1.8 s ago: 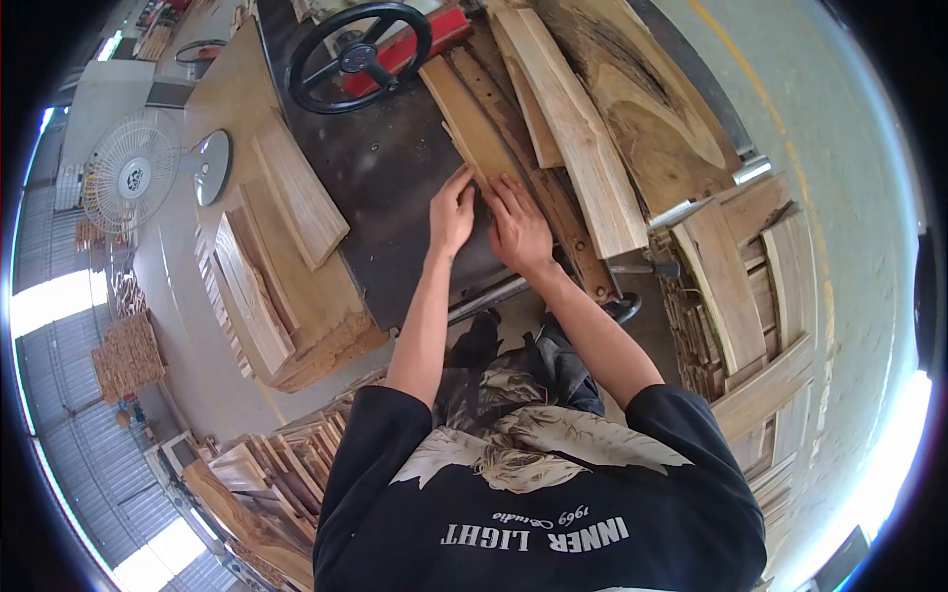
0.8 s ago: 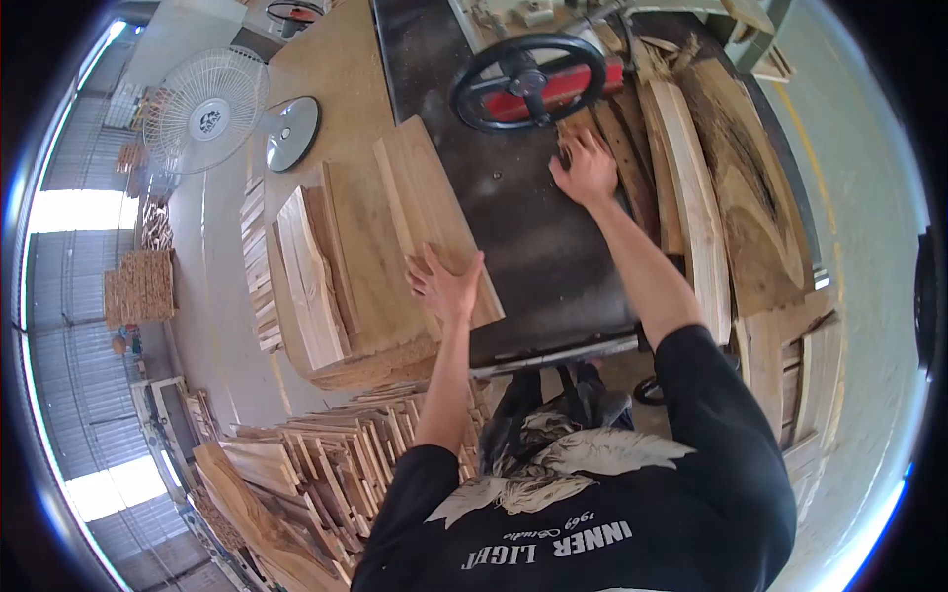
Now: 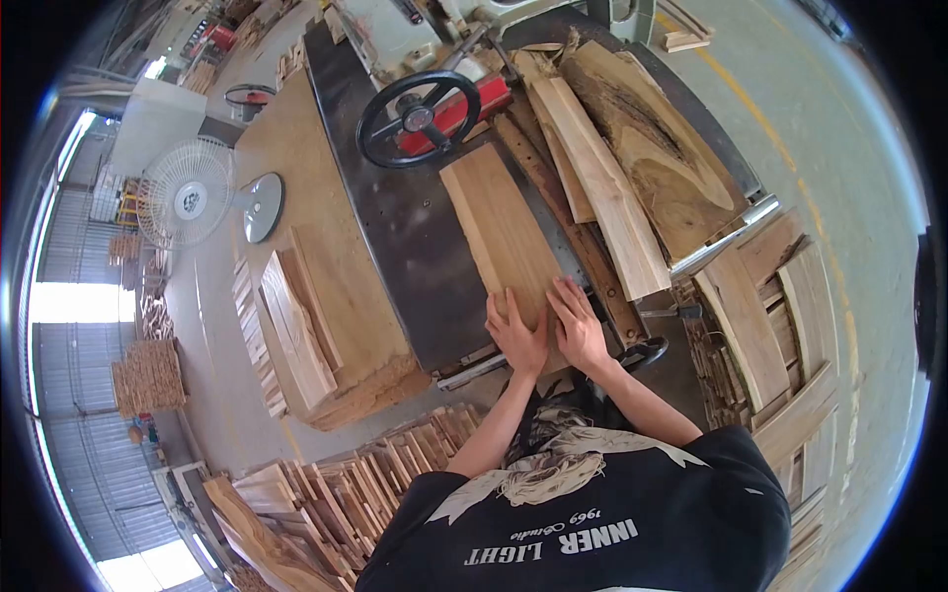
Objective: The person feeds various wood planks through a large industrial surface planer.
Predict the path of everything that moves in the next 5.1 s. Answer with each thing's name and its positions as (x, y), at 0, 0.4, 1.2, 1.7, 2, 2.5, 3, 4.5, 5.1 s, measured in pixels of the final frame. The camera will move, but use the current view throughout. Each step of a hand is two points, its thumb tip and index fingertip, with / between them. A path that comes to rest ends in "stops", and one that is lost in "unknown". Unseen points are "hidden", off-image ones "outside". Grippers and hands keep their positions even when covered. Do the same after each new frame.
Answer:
light straight-edged wood plank: (504, 244) (500, 198) (453, 174) (443, 174) (441, 167) hidden hidden hidden hidden
wood plank with rough bark edge: hidden hidden hidden (274, 99) (274, 99) (381, 224) (464, 280) (458, 181) (453, 163)
left hand: (543, 310)/(509, 290) (532, 259)/(504, 237) (486, 208)/(465, 186) (478, 272)/(464, 252) (413, 228)/(412, 227) (450, 250)/(415, 225) (480, 325)/(450, 300) (437, 195)/(408, 187) (376, 360)/(355, 359)
right hand: (562, 322)/(553, 292) (546, 279)/(540, 250) (497, 195)/(486, 184) (484, 187)/(475, 165) (513, 254)/(510, 228) (516, 254)/(516, 230) (517, 258)/(520, 238) (489, 186)/(487, 176) (482, 200)/(479, 192)

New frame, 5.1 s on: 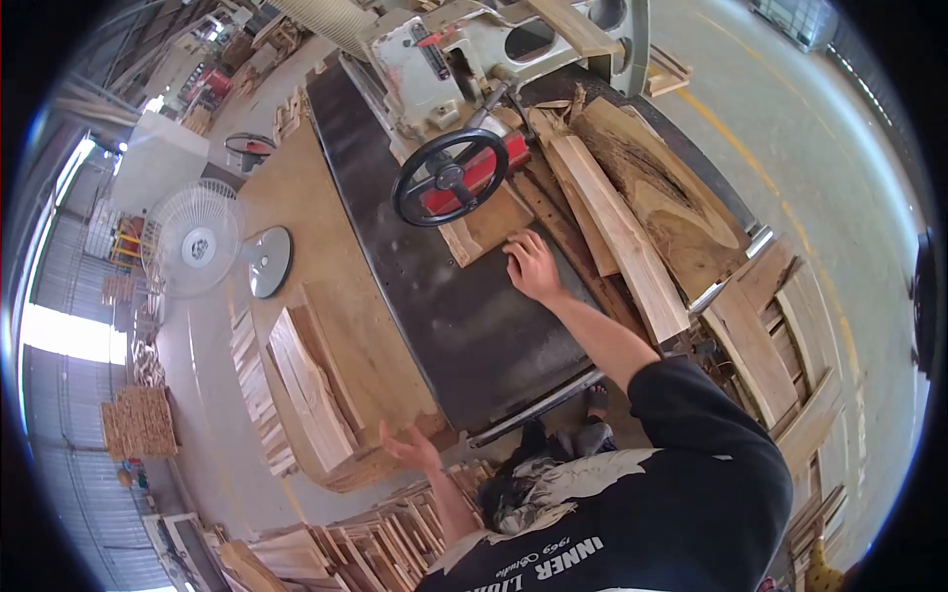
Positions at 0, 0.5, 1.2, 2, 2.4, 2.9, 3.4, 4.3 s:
wood plank with rough bark edge: (483, 222) (425, 261) stops
wide pale wavy-edged wood plank: (311, 388) (311, 388) (305, 396) (289, 393) (323, 397) (426, 384) (467, 397) (502, 361)
left hand: (406, 421)/(383, 421) (366, 361)/(387, 369) (351, 408)/(310, 405) (291, 411)/(276, 399) (299, 443)/(278, 425) (428, 434)/(403, 420) (470, 454)/(441, 434) (539, 528)/(543, 525)
right hand: (512, 259)/(510, 250) (559, 315)/(557, 306) (556, 316)/(552, 309) (563, 319)/(563, 310) (559, 318)/(560, 308) (556, 314)/(556, 305) (553, 316)/(553, 307) (685, 459)/(675, 459)

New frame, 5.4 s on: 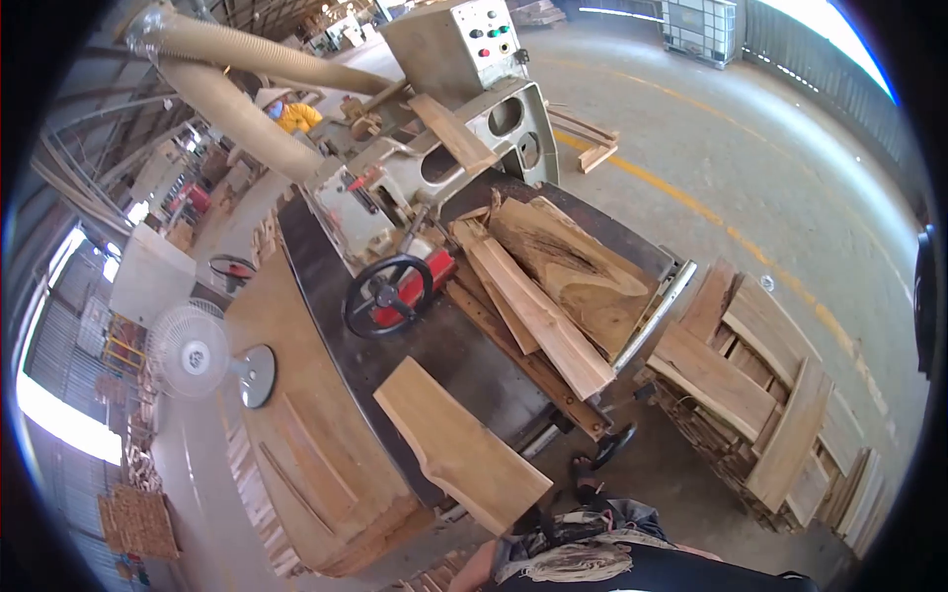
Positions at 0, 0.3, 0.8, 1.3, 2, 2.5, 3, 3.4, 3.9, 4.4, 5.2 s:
light straight-edged wood plank: hidden hidden hidden hidden hidden (327, 423) (327, 423) (327, 423) (337, 438) (433, 455) (489, 394)
wide pale wavy-edged wood plank: (459, 441) (459, 441) (459, 441) (459, 441) (464, 443) (497, 401) (471, 375) (443, 353) (430, 338) (428, 331) hidden
left hand: (511, 539)/(520, 538) (527, 521)/(536, 519) (515, 533)/(528, 531) (486, 560)/(495, 559) (483, 509)/(458, 492) (512, 471)/(484, 452) (479, 435)/(459, 417) (384, 444)/(358, 436) (395, 470)/(362, 464) (507, 512)/(461, 502) (529, 447)/(494, 421)
right hand: (653, 553)/(646, 546) (662, 542)/(658, 537) (667, 525)/(667, 520) (573, 518)/(564, 505) (539, 480)/(530, 453) (546, 468)/(536, 438) (501, 429)/(495, 399) (463, 385)/(456, 357) (438, 359)/(433, 330) (475, 386)/(470, 361) (525, 451)/(518, 430)

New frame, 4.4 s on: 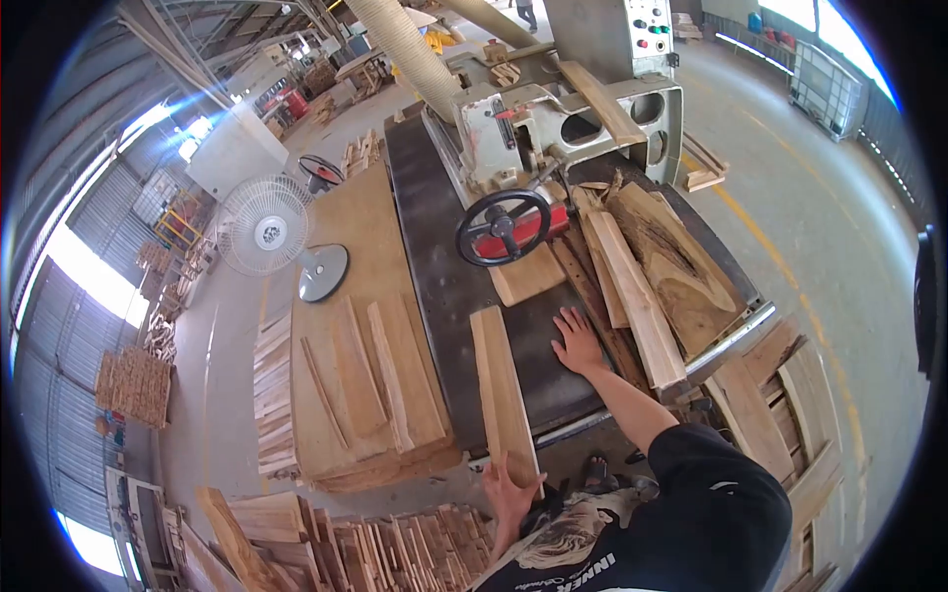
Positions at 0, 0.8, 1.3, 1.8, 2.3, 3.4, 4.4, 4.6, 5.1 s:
light straight-edged wood plank: (502, 392) (578, 350) (558, 302) (528, 277) (531, 274) hidden hidden hidden hidden
wood plank with rough bark edge: (406, 373) (406, 373) (406, 373) (397, 360) (442, 369) (475, 378) (550, 328) (546, 315) (528, 295)
left hand: (541, 476)/(502, 452) (584, 419)/(561, 383) (543, 360)/(520, 335) (435, 402)/(395, 392) (491, 410)/(450, 399) (510, 394)/(470, 383) (578, 378)/(563, 353) (574, 364)/(561, 338) (557, 323)/(545, 303)
right hand: (554, 342)/(557, 318) (585, 419)/(586, 396) (575, 376)/(574, 356) (547, 327)/(548, 304) (536, 302)/(536, 277) (569, 369)/(566, 348) (591, 398)/(584, 367) (582, 385)/(579, 353) (545, 338)/(549, 312)

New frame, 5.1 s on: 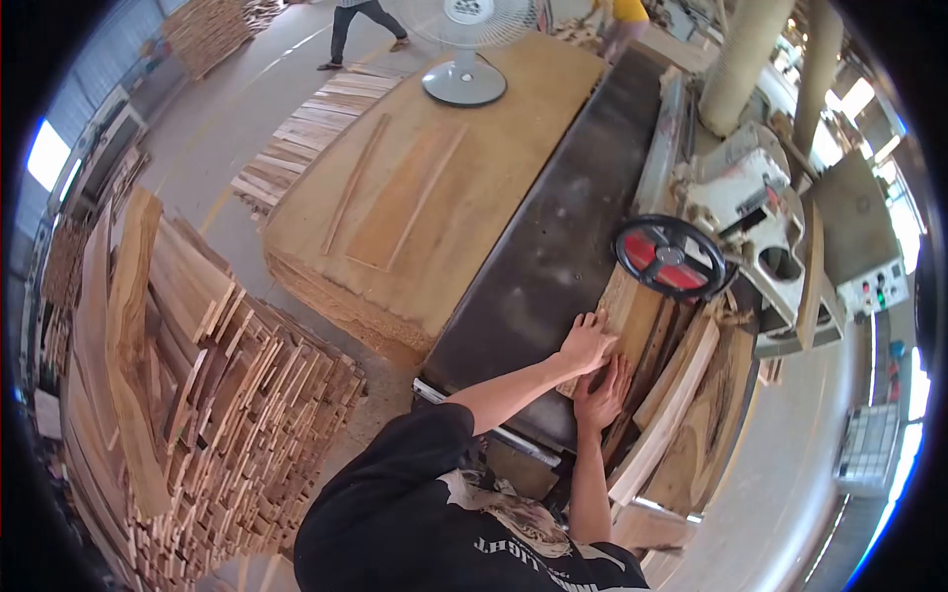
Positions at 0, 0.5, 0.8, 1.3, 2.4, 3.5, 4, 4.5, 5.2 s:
wood plank with rough bark edge: (619, 323) (623, 306) (625, 298) (633, 289) stops
wide pale wavy-edged wood plank: hidden hidden hidden hidden hidden (655, 50) (655, 50) (655, 50) (568, 258)
left hand: (606, 363)/(617, 338) (524, 289)/(526, 254) (401, 253)/(374, 219) (402, 254)/(375, 222) (403, 253)/(378, 221) (406, 252)/(380, 213) (408, 249)/(379, 212) (410, 248)/(378, 214) (542, 328)/(529, 281)
right hand: (592, 369)/(617, 355) (611, 330)/(632, 316) (617, 310)/(641, 293) (597, 340)/(625, 325) (598, 341)/(625, 327) (598, 341)/(626, 327) (599, 342)/(626, 328) (599, 342)/(627, 328) (592, 347)/(622, 330)

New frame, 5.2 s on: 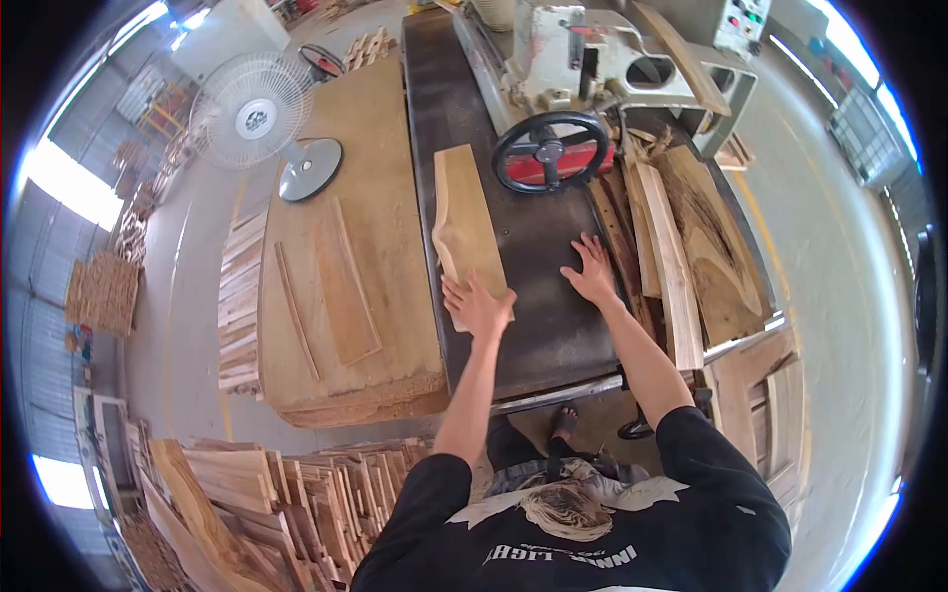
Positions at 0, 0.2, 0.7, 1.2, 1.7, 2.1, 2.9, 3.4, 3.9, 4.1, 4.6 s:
wood plank with rough bark edge: (551, 201) (551, 201) (551, 201) (551, 201) (551, 201) (551, 201) (441, 213) (514, 290) (589, 281) (592, 259) (579, 221)
wide pale wavy-edged wood plank: (468, 229) (526, 277) (622, 288) (596, 237) (566, 208) (566, 214) (558, 192) hidden hidden hidden hidden
left hand: (509, 293)/(468, 269) (550, 347)/(514, 322) (602, 360)/(589, 323) (560, 303)/(546, 275) (554, 309)/(543, 284) (554, 308)/(545, 285) (503, 281)/(474, 262) (559, 367)/(531, 337) (596, 353)/(600, 313) (600, 330)/(604, 291) (544, 327)/(542, 306)
right hand: (562, 272)/(575, 238) (569, 307)/(580, 271) (590, 383)/(613, 343) (571, 311)/(593, 274) (558, 247)/(572, 223) (552, 223)/(560, 199) (568, 325)/(571, 300) (568, 329)/(576, 298) (603, 381)/(613, 353) (607, 356)/(616, 329) (585, 276)/(590, 249)

